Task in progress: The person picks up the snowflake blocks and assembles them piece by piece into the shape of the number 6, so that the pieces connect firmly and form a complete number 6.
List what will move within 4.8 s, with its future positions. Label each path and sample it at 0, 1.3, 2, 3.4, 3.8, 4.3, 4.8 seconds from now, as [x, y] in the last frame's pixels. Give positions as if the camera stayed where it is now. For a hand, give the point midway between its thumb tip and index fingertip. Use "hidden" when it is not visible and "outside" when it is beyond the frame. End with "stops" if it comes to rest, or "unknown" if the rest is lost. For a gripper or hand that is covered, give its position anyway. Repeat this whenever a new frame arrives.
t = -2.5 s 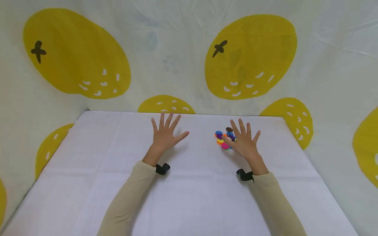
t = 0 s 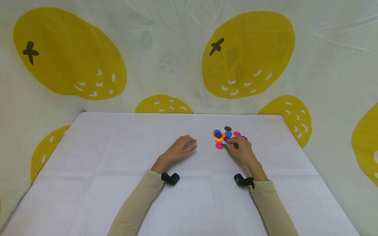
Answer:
white snowflake block: [226, 144] [215, 146] [210, 148] [208, 148] stops
left hand: [200, 145] [212, 145] [212, 148] stops
right hand: [231, 145] [221, 147] [218, 146] [222, 144] [219, 144] stops

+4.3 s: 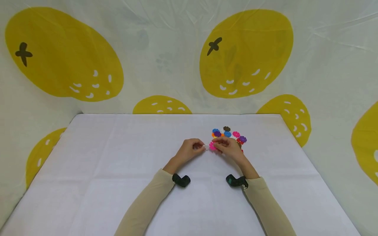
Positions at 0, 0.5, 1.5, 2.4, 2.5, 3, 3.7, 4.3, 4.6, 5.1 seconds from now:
right hand: [218, 144] [216, 145] [215, 143] [223, 142] [223, 141] [224, 139] [221, 140] stops

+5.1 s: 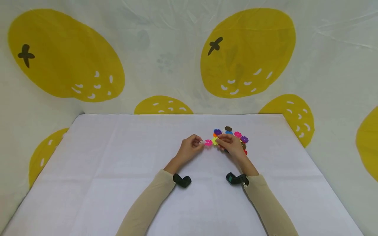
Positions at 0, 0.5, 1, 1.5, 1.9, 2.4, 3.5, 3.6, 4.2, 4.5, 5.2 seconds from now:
white snowflake block: [203, 142] [202, 141] [203, 144] [203, 148] [203, 154] stops
pink snowflake block: [209, 143] [208, 143] [209, 144] [209, 145] [208, 150] [208, 149] [208, 149] [208, 149] [208, 150] stops
yellow snowflake block: [215, 141] [214, 141] [214, 142] [213, 141] [211, 145] [209, 144] [209, 144] [210, 144] [210, 144] [210, 145] [211, 149]
blue snowflake block: hidden hidden hidden hidden hidden [228, 150] [227, 146] [227, 146] [223, 145] [219, 144] [216, 144]
right hand: [221, 139] [221, 140] [220, 141] [219, 140] [217, 143] [222, 139] [232, 147] [232, 147] [228, 142] [224, 142] [221, 142]

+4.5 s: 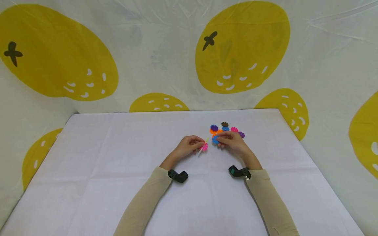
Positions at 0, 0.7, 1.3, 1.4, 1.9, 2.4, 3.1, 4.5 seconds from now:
white snowflake block: [200, 152] [199, 152] [198, 153] [198, 153] [199, 154] [202, 160] stops
pink snowflake block: [205, 147] [205, 150] [204, 150] [203, 150] [204, 151] [203, 154] stops
yellow snowflake block: [207, 142] [208, 145] [207, 146] [207, 146] [208, 147] [205, 148] stops
blue snowflake block: [216, 140] [212, 141] [211, 142] [212, 142] [211, 143] [206, 143] stops
right hand: [221, 138] [218, 139] [216, 140] [216, 140] [214, 141] [212, 140] [221, 138] [220, 141]

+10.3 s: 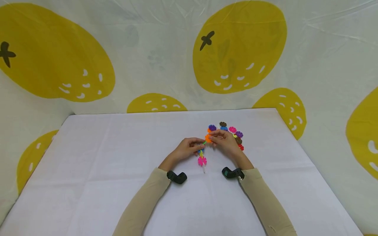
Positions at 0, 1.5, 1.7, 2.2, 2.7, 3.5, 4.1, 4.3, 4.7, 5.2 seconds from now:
white snowflake block: [204, 168] [202, 170] [201, 167] [201, 168] [201, 168] [201, 168] [202, 172] [202, 175] stops
right hand: [214, 137] [213, 138] [213, 137] [213, 135] [214, 136] [213, 138] [210, 139] [209, 140] [218, 137] [228, 137]

